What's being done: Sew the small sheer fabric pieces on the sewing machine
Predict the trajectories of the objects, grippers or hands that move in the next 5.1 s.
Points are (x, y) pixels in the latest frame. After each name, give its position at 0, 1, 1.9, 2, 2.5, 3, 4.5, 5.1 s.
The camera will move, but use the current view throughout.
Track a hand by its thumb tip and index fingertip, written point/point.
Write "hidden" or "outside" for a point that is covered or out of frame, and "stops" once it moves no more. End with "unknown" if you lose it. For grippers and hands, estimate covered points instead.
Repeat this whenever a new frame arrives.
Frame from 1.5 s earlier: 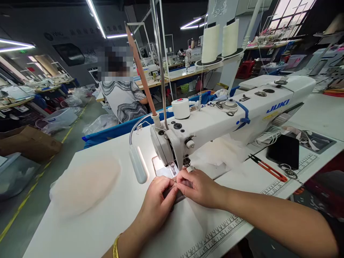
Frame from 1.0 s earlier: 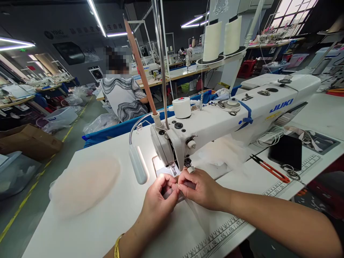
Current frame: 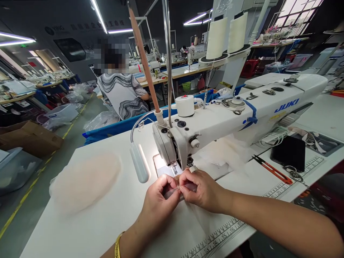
small sheer pale pink fabric piece: (184, 204) (188, 205) (187, 192) (187, 192) (186, 198) (175, 182) (178, 187) (173, 175)
left hand: (182, 189)/(175, 191) (176, 185)/(183, 190) (173, 182)/(180, 180) (173, 182)/(180, 179) (183, 221)/(183, 201) (169, 188)/(174, 183) (169, 184)/(176, 188) (170, 179)/(177, 185)
right hand: (182, 189)/(184, 190) (181, 175)/(181, 178) (183, 173)/(182, 177) (183, 173)/(182, 177) (191, 209)/(189, 195) (186, 176)/(183, 182) (187, 181)/(186, 182) (182, 172)/(181, 177)

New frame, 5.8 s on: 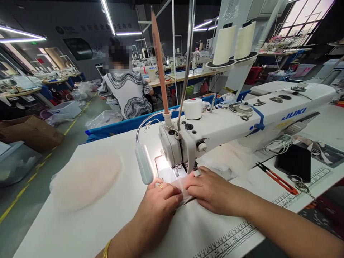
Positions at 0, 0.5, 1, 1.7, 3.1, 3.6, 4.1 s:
small sheer pale pink fabric piece: (182, 189) (181, 187) (179, 184) (178, 179) (187, 198) (183, 189) (183, 188)
left hand: (169, 199)/(179, 207) (166, 200)/(176, 204) (169, 189)/(176, 198) (170, 180)/(175, 187) (179, 198)/(185, 200) (176, 190)/(180, 191) (176, 193)/(184, 199)
right hand: (197, 194)/(195, 199) (195, 190)/(190, 195) (194, 187)/(188, 190) (192, 179)/(180, 174) (193, 191)/(189, 196) (192, 186)/(185, 188) unknown

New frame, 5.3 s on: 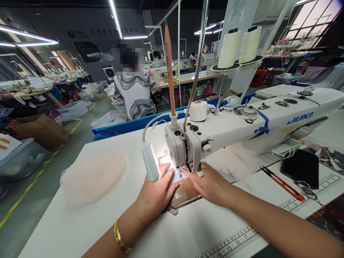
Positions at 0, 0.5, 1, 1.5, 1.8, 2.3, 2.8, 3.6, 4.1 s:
small sheer pale pink fabric piece: (177, 174) (169, 176) (140, 204) (165, 201) (170, 199) (174, 199) (175, 201) (182, 202) (181, 205)
left hand: (176, 181)/(174, 178) (163, 175)/(166, 180) (148, 172)/(155, 175) (166, 186)/(162, 189) (161, 187)/(162, 181) (165, 187)/(164, 189) (181, 189)/(176, 194) (181, 189)/(181, 200) (182, 192)/(183, 196)
right hand: (195, 178)/(182, 172) (193, 186)/(183, 188) (180, 223)/(163, 223) (181, 211)/(168, 210) (180, 198)/(188, 202) (185, 200)/(191, 204) (184, 195)/(186, 190) (185, 189)/(188, 192) (187, 192)/(188, 192)

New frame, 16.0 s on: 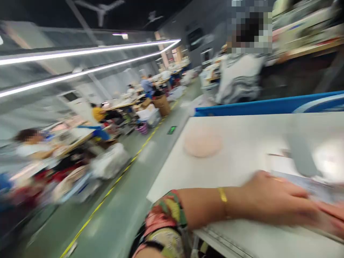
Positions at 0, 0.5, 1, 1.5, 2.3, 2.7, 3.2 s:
small sheer pale pink fabric piece: hidden (324, 200) (327, 196) (324, 190) (327, 191) (316, 182) (327, 195)
left hand: (306, 220)/(298, 212) (311, 194)/(332, 202) (308, 190)/(323, 194) (311, 189)/(327, 194) (296, 186)/(306, 197) (291, 177)/(321, 188) (308, 195)/(332, 215)
right hand: (195, 206)/(190, 194) outside/(319, 196) outside/(322, 192) outside/(325, 189) outside/(340, 202) outside/(340, 194) outside

